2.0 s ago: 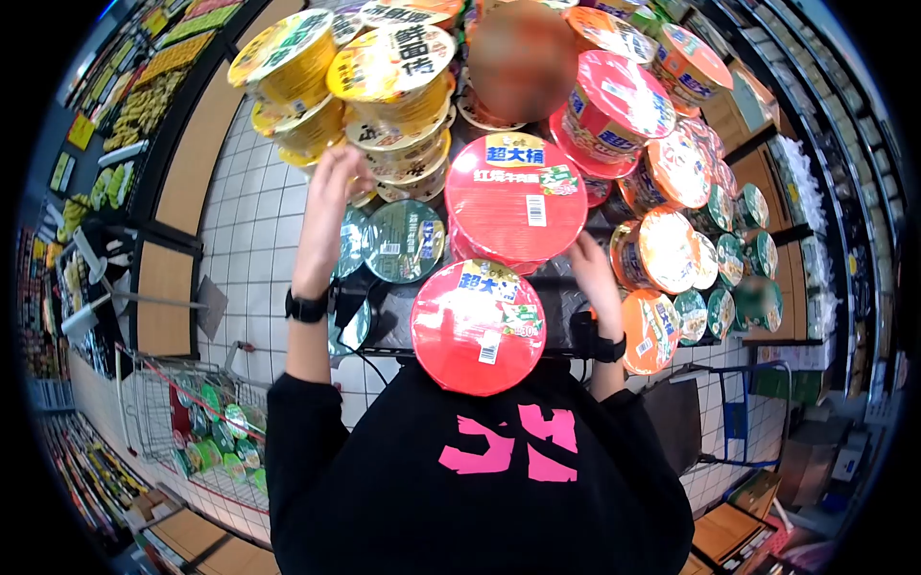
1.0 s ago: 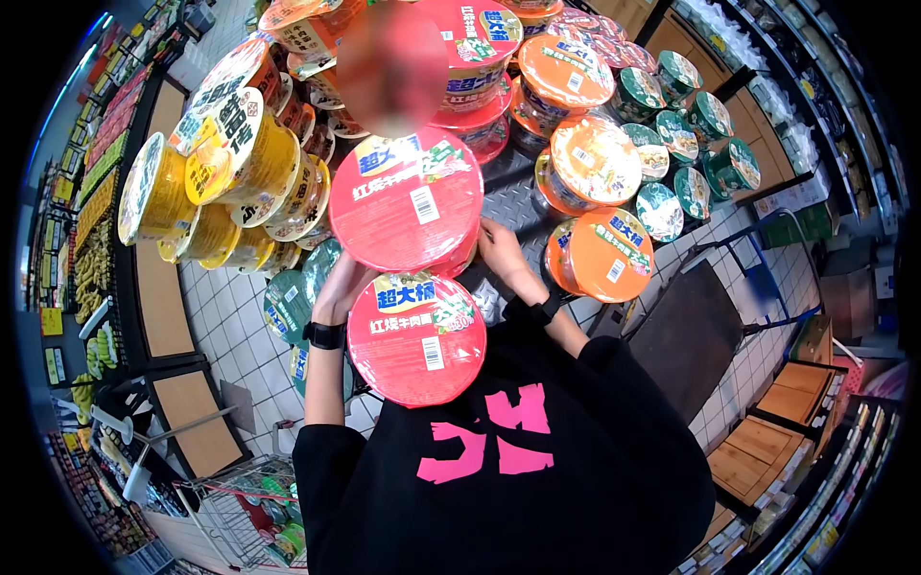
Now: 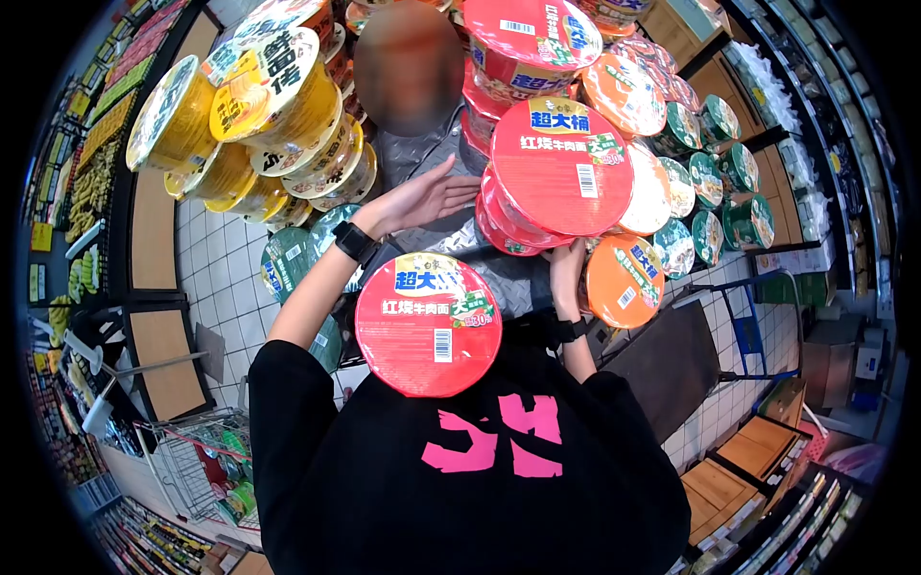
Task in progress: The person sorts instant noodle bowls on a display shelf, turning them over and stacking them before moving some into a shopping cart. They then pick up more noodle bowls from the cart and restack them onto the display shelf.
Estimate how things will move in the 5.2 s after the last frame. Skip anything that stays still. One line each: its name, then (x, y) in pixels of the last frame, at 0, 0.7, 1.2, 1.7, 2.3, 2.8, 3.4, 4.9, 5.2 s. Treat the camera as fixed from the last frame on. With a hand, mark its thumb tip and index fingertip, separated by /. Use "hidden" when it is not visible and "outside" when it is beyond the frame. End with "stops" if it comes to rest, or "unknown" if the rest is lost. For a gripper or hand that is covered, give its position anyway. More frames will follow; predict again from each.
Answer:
yellow noodle bowl: (276, 93) (276, 93) (275, 97) (304, 73) (394, 92) (398, 127) (414, 150) (374, 173) (374, 173)
left hand: (450, 150)/(481, 178) (217, 166)/(225, 139) (209, 124)/(244, 104) (259, 104)/(288, 84) (358, 120)/(385, 109) (367, 153)/(380, 136) (390, 166)/(400, 161) (122, 156)/(157, 139) (135, 134)/(163, 122)
right hand: (571, 225)/(576, 213) (464, 227)/(455, 206) (306, 160)/(327, 87) (333, 90)/(372, 29) (417, 89)/(455, 53) (434, 131)/(454, 100) (439, 163)/(468, 133) unknown

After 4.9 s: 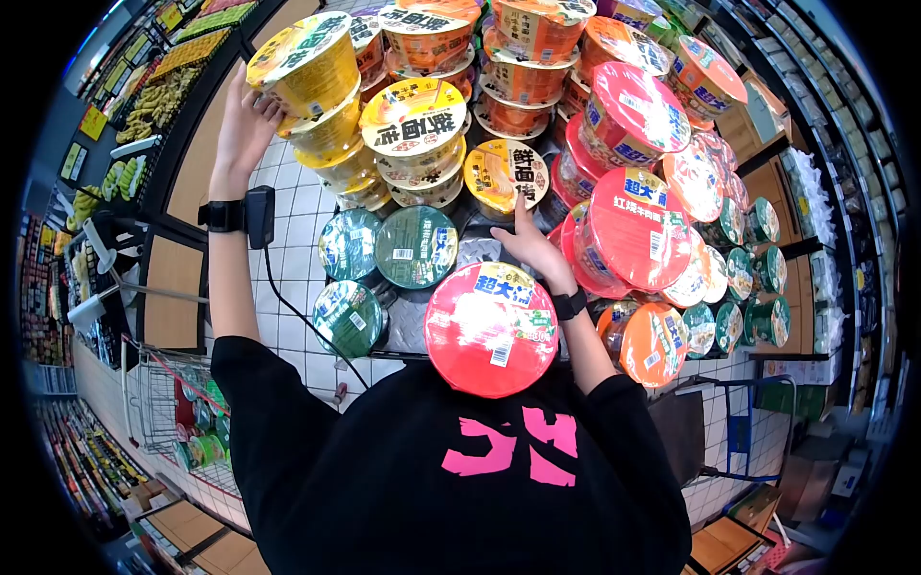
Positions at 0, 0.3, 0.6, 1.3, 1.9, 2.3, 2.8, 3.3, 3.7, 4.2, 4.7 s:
yellow noodle bowl: (307, 65) (318, 59) (330, 57) (387, 59) (506, 174) (513, 183) (515, 179) (516, 182) (515, 154) (513, 162) (513, 162)
left hand: (243, 70)/(277, 74) (266, 57)/(290, 61) (280, 51)/(301, 52) (318, 44)/(339, 47) (438, 118)/(466, 123) (460, 163)/(467, 139) (480, 184)/(477, 152) (474, 193)/(478, 187) (474, 177)/(470, 164) (429, 184)/(444, 175) (250, 156)/(261, 146)

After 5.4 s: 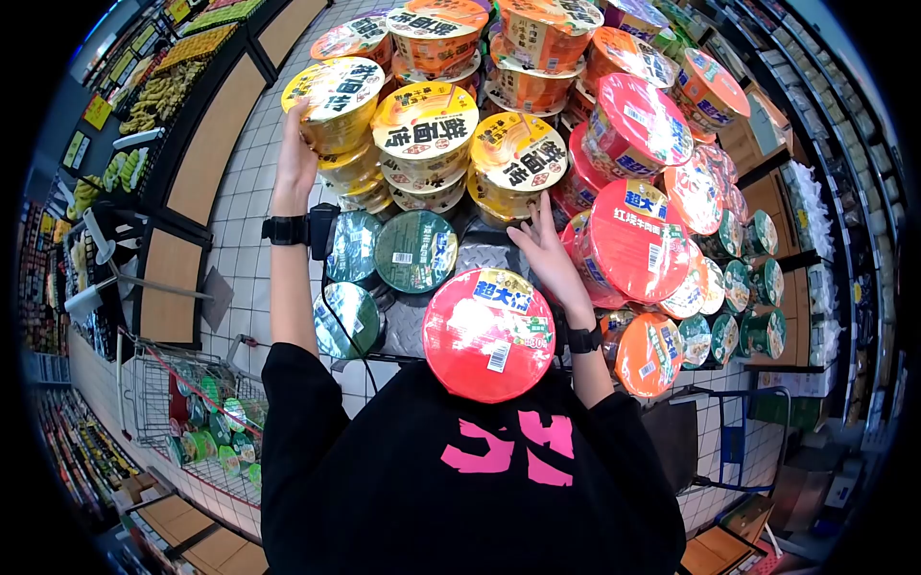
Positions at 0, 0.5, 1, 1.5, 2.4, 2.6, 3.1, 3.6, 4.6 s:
stack of red noodle bowls: (488, 333) (488, 333) (488, 333) (488, 333) (488, 333) (488, 333) (485, 326) (480, 317) (554, 327)
yellow noodle bowl: (335, 102) (335, 89) (520, 121) (532, 122) (528, 116) stops
left hand: (302, 97)/(310, 94) (287, 109)/(296, 97) (477, 111)/(487, 101) (500, 139)/(498, 118) (433, 272)/(448, 262) (433, 309)/(440, 306) (434, 327)/(447, 321) (438, 327)/(452, 322) (494, 324)/(503, 310)
right hand: (512, 227)/(546, 188) (514, 232)/(533, 200) (524, 229)/(580, 160) (519, 210)/(572, 151) (547, 294)/(537, 273) (544, 307)/(534, 285) (531, 322)/(522, 308) (528, 320)/(512, 319) (578, 339)/(566, 331)

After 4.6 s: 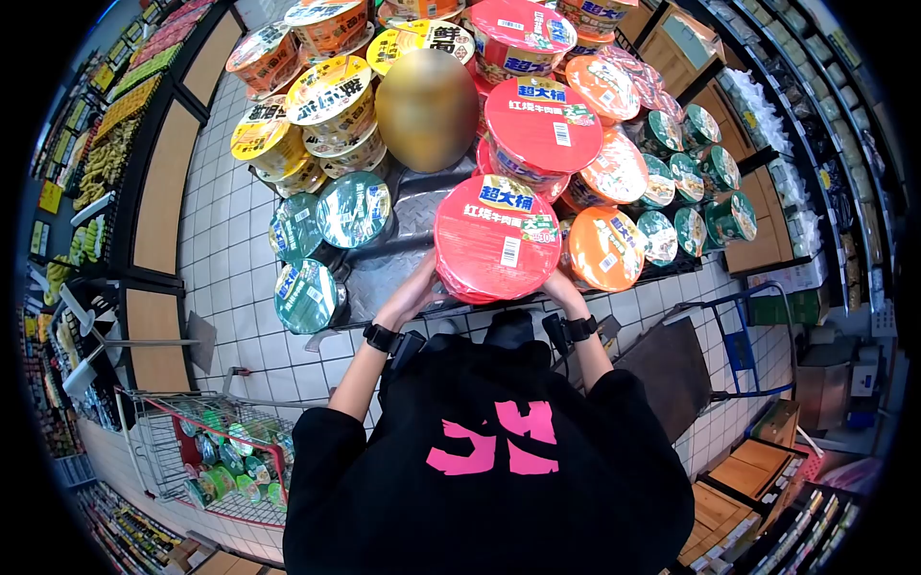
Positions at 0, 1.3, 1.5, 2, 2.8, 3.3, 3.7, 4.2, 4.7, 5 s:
stack of red noodle bowls: (497, 240) (520, 237) stops
left hand: (437, 252)/(447, 243) (462, 244)/(475, 243) (456, 252)/(470, 247) (447, 293)/(456, 280) (465, 292)/(462, 269) (470, 298)/(467, 276) (460, 321)/(460, 299) (300, 428)/(307, 416) (294, 496)/(300, 489) (316, 512)/(322, 503)
right hand: (525, 247)/(515, 248) (541, 269)/(532, 263) (550, 281)/(542, 270) (602, 297)/(596, 287) (622, 238)/(604, 230) (617, 245)/(602, 236) (611, 247)/(596, 237) (577, 297)/(578, 288) (374, 362)/(379, 352) (329, 369)/(330, 357)

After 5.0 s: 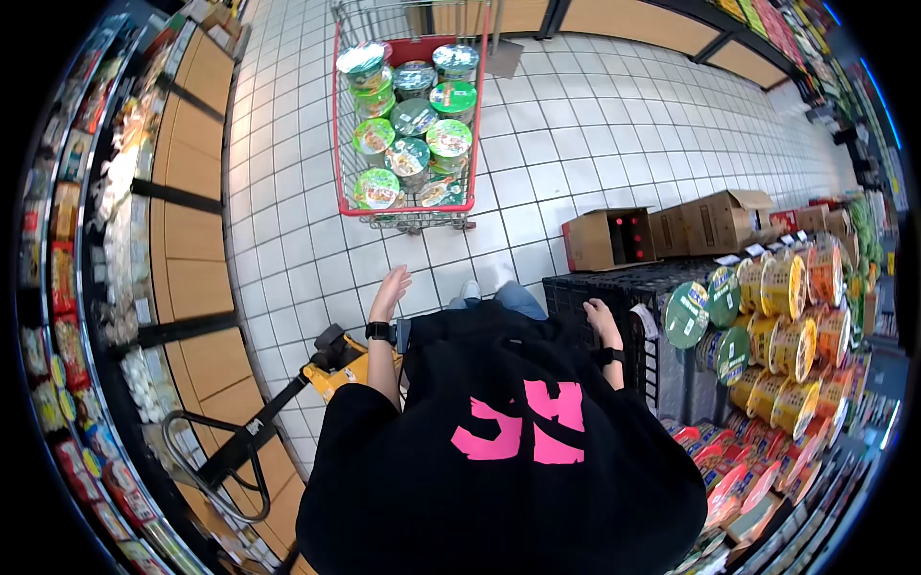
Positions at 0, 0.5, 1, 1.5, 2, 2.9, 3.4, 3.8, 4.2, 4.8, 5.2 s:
dark green noodle bowl: (413, 116) (413, 116) (413, 116) (413, 116) (413, 116) (411, 114) (408, 108) (395, 93) (368, 61) (381, 6) (394, 25)
left hand: (399, 267)/(404, 266) (390, 230)/(396, 231) (410, 128)/(413, 131) (420, 123)/(421, 130) (407, 120)/(408, 130) (403, 124)/(411, 132) (399, 117)/(409, 129) (393, 113)/(410, 117) (395, 78)/(381, 96) (417, 18)/(378, 61) (420, 25)/(385, 72)
right hand: (583, 296)/(588, 292) (564, 216)/(567, 214) (557, 118)/(557, 119) (511, 60)/(507, 61) (435, 61)/(434, 68) (410, 102)/(409, 104) (403, 97)/(399, 98) (391, 74)/(382, 80) (371, 38)/(348, 50) outside outside/(378, 38)

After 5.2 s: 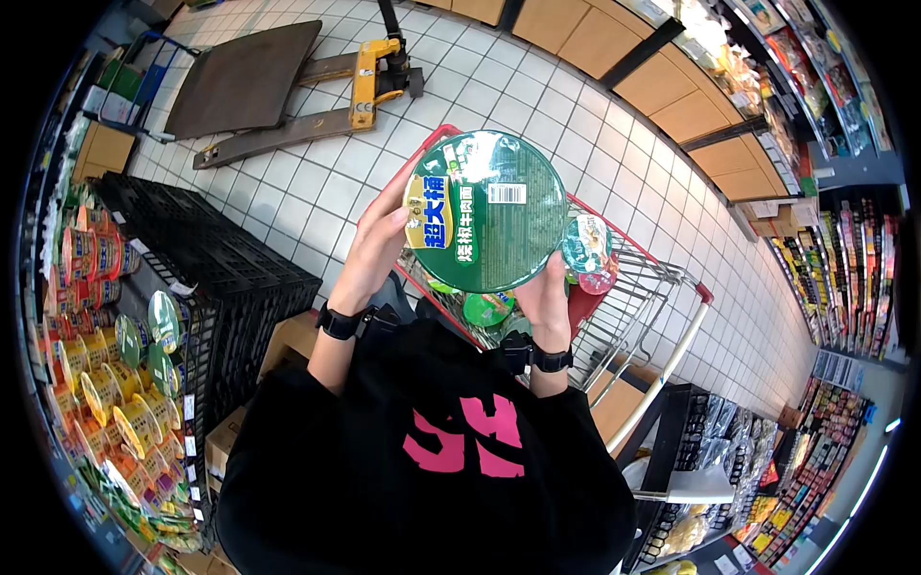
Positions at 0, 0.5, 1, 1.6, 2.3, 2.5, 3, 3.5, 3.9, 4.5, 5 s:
dark green noodle bowl: (485, 211) (373, 247) (251, 337) (189, 346) (162, 364) (148, 349) (114, 297) (119, 284) (129, 283) stops
left hand: (405, 204)/(417, 157) (289, 250)/(313, 203) (188, 353)/(199, 316) (160, 403)/(168, 372) (161, 398)/(162, 377) (145, 384)/(146, 369) (109, 319)/(116, 318) (118, 302)/(127, 294) (132, 298)/(138, 295) (131, 291)/(133, 288) (125, 289)/(129, 285)
right hand: (558, 250)/(520, 213) (450, 257)/(439, 213) (299, 331)/(288, 287) (196, 346)/(199, 321) (159, 344)/(172, 330) (147, 328)/(160, 318) (108, 280)/(115, 272) (112, 268)/(115, 264) (125, 261)/(125, 255) (126, 257)/(125, 253) (118, 252)/(125, 250)

